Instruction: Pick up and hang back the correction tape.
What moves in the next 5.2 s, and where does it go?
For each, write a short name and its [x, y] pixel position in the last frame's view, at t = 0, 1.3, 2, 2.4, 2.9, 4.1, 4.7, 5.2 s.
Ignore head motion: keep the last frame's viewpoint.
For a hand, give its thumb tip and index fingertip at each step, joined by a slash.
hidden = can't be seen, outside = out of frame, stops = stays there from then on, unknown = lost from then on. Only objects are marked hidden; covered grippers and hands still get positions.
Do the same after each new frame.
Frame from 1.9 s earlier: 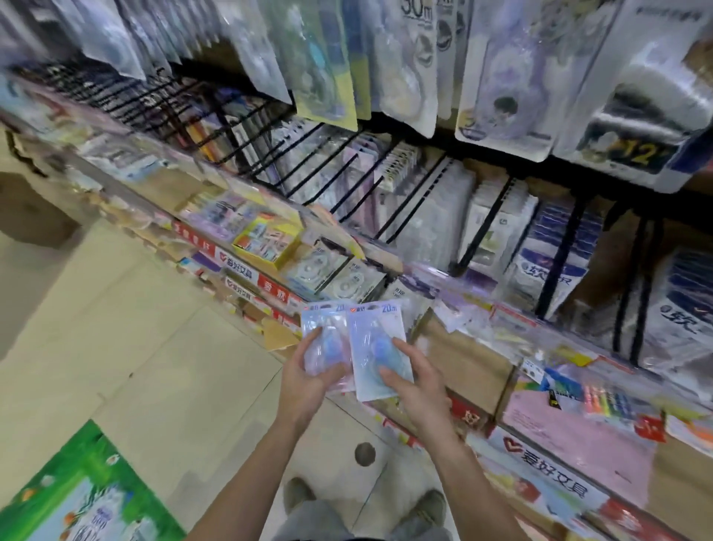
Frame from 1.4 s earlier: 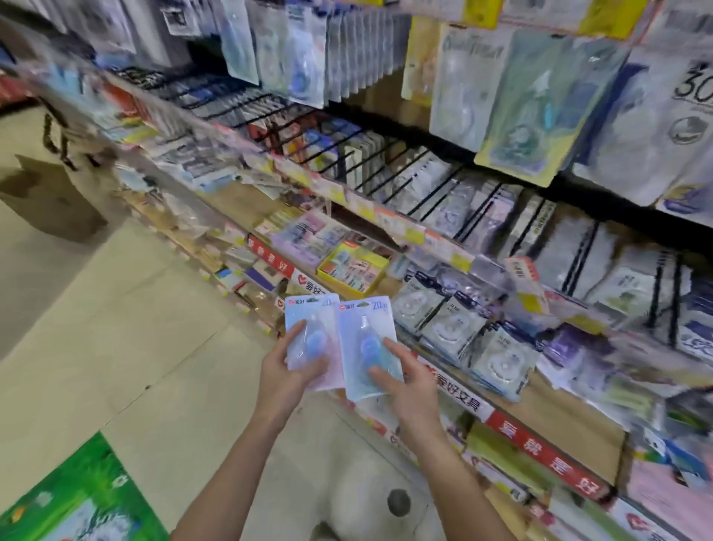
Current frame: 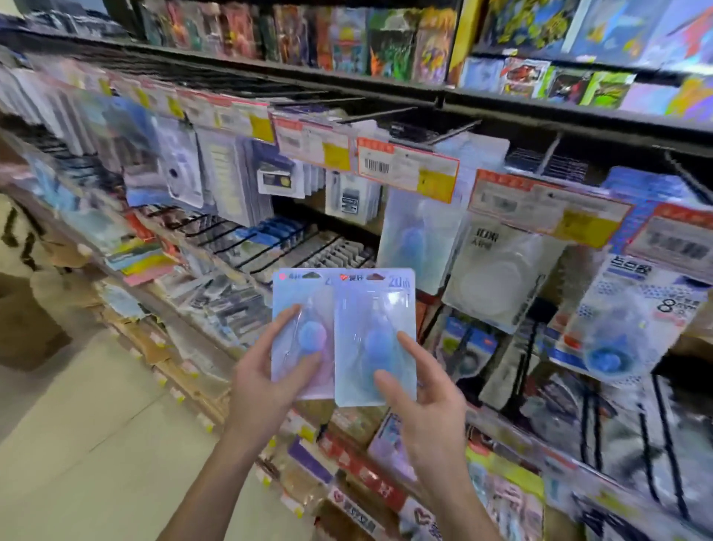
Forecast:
blue correction tape pack: [375, 337] [373, 230] [377, 239] [390, 242] [406, 242] hidden hidden hidden
pink and blue correction tape pack: [305, 334] [294, 275] [300, 281] [293, 282] [287, 287] [389, 265] [400, 249] [407, 249]
left hand: [321, 358]/[302, 310] [281, 293]/[290, 250] [283, 298]/[299, 254] [278, 301]/[291, 256] [272, 305]/[285, 261] [365, 286]/[371, 238] [383, 257]/[375, 205] [391, 259]/[380, 231]
right hand: [375, 378]/[393, 340] [366, 258]/[397, 228] [370, 268]/[406, 239] [382, 265]/[419, 241] [395, 266]/[430, 245] [408, 349]/[435, 347] [400, 363]/[429, 369] [403, 362]/[432, 367]

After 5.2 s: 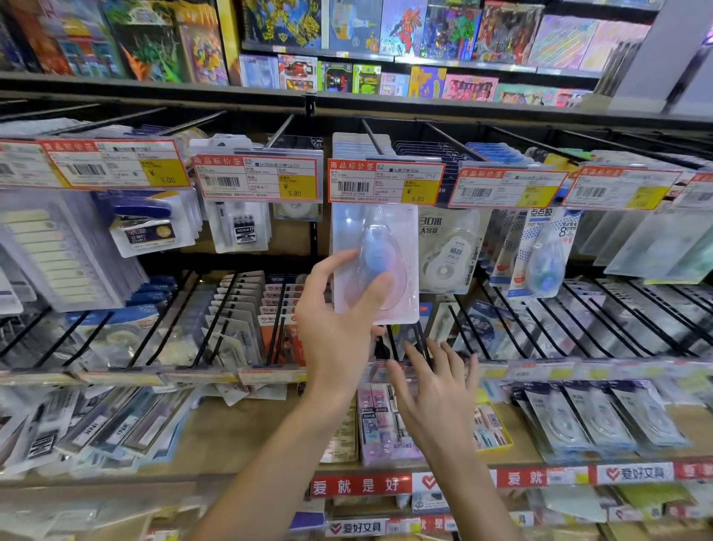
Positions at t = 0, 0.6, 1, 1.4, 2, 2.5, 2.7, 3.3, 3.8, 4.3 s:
left hand: [387, 273]/[359, 250] [378, 279]/[354, 255] [379, 300]/[350, 260] [372, 311]/[345, 270] [346, 414]/[336, 371] [554, 495]/[535, 442] outside/[654, 499] outside outside [709, 444]/[683, 415]
right hand: [394, 362]/[409, 352] [394, 362]/[408, 350] [393, 362]/[409, 348] [393, 364]/[412, 346] [417, 394]/[429, 365] [602, 515]/[606, 469] outside outside outside [685, 426]/[672, 409]

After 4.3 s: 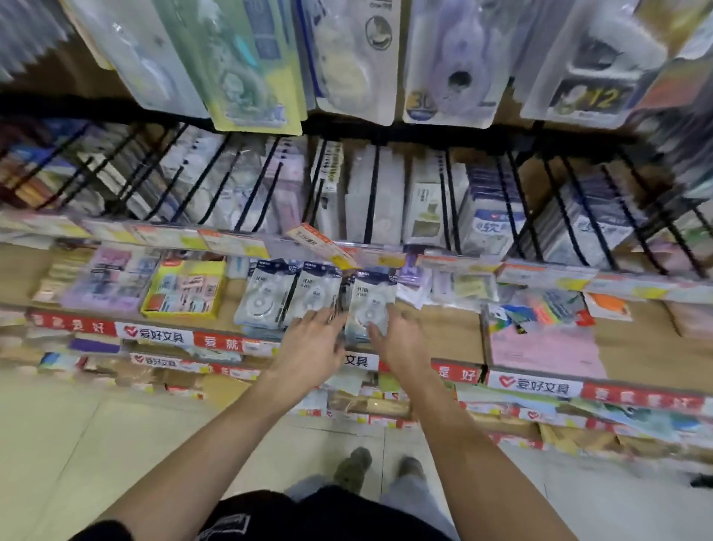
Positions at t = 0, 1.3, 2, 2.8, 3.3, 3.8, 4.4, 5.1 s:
white correction tape pack with navy header: [370, 307] [451, 320] [461, 332] [372, 353] [190, 398] outside outside outside
white correction tape pack with navy header: hidden [374, 307] [381, 310] [322, 375] [125, 442] outside outside outside
left hand: [341, 338]/[345, 308] [388, 311]/[363, 302] [391, 320]/[379, 302] [327, 391]/[309, 365] [148, 456]/[108, 431] outside outside outside
right hand: [369, 322]/[388, 306] [459, 328]/[465, 303] [472, 344]/[476, 315] [378, 365]/[377, 330] [186, 420]/[200, 366] outside outside outside

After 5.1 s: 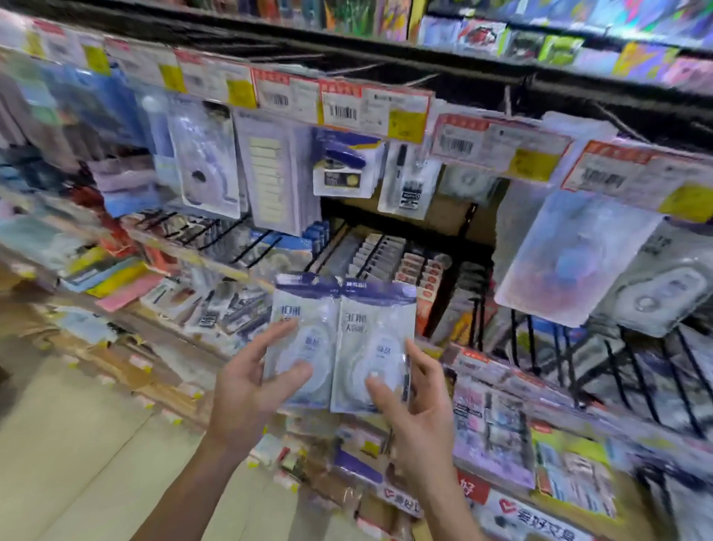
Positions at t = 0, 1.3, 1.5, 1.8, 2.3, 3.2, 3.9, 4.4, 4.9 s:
white correction tape pack with navy header: [373, 347] [417, 197] [414, 205] [408, 205] [426, 186] [474, 138] [475, 158] [451, 162] [451, 162]
white correction tape pack with navy header: [301, 341] [312, 255] [308, 251] [297, 248] [310, 225] [365, 188] [343, 232] [282, 229] [330, 246]
left hand: [311, 366]/[295, 328] [326, 289]/[327, 245] [325, 289]/[326, 244] [319, 287]/[319, 244] [330, 278]/[328, 231] [366, 253]/[367, 208] [345, 277]/[349, 234] [300, 287]/[312, 244] [350, 297]/[360, 249]
right hand: [371, 377]/[398, 345] [444, 230]/[501, 202] [441, 246]/[495, 219] [437, 244]/[493, 221] [441, 231]/[470, 217] [452, 200]/[466, 192] [459, 189]/[481, 180] [417, 239]/[441, 231] [486, 324]/[501, 343]

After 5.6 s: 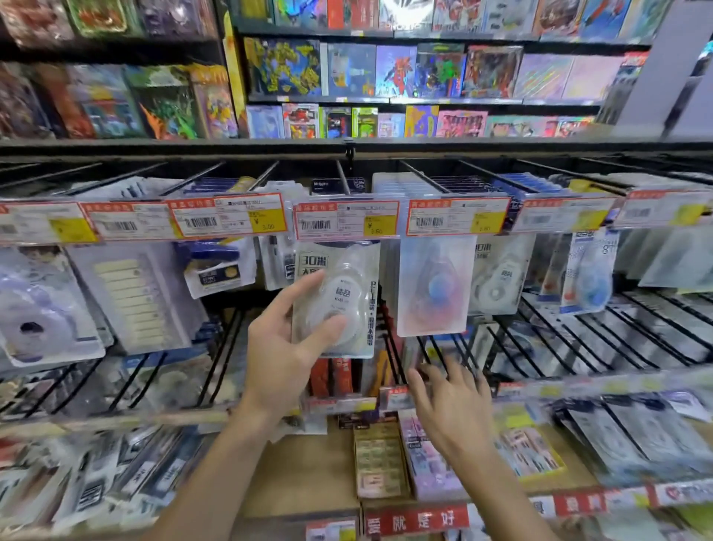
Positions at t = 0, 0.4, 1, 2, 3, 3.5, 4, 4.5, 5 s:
white correction tape pack with navy header: [336, 292] [351, 288] [344, 273] [339, 231] [340, 238] [340, 238] hidden hidden hidden
left hand: [344, 318]/[327, 273] [356, 309]/[335, 264] [341, 297]/[317, 278] [345, 256]/[322, 234] [414, 492]/[419, 442] outside/[617, 511] outside outside outside/[707, 427]
right hand: [413, 370]/[421, 381] [412, 373]/[424, 388] [413, 374]/[425, 387] [415, 373]/[423, 386] [466, 515]/[479, 466] outside outside outside outside/[705, 421]

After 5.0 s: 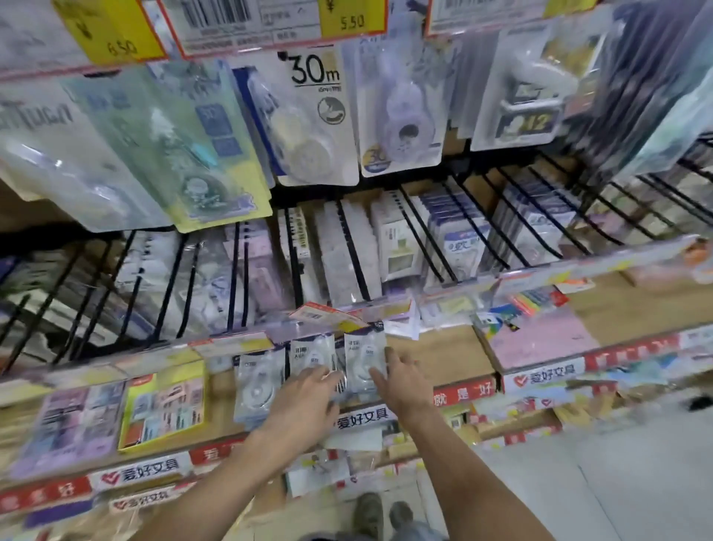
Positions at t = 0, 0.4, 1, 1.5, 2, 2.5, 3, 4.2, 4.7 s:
white correction tape pack with navy header: [365, 357] [365, 358] [455, 353] [488, 355] [488, 358] [409, 384] [195, 518] outside outside
white correction tape pack with navy header: hidden hidden [366, 355] [371, 357] [388, 360] [371, 402] outside outside outside
left hand: [335, 396]/[342, 369] [356, 402]/[354, 379] [374, 372]/[355, 359] [394, 367]/[366, 365] [406, 363]/[379, 354] [395, 410]/[359, 384] outside outside outside
right hand: [372, 365]/[388, 348] [371, 360]/[386, 338] [475, 365]/[472, 336] [510, 365]/[508, 336] [508, 369]/[510, 339] [430, 394]/[426, 360] outside/[192, 492] outside outside

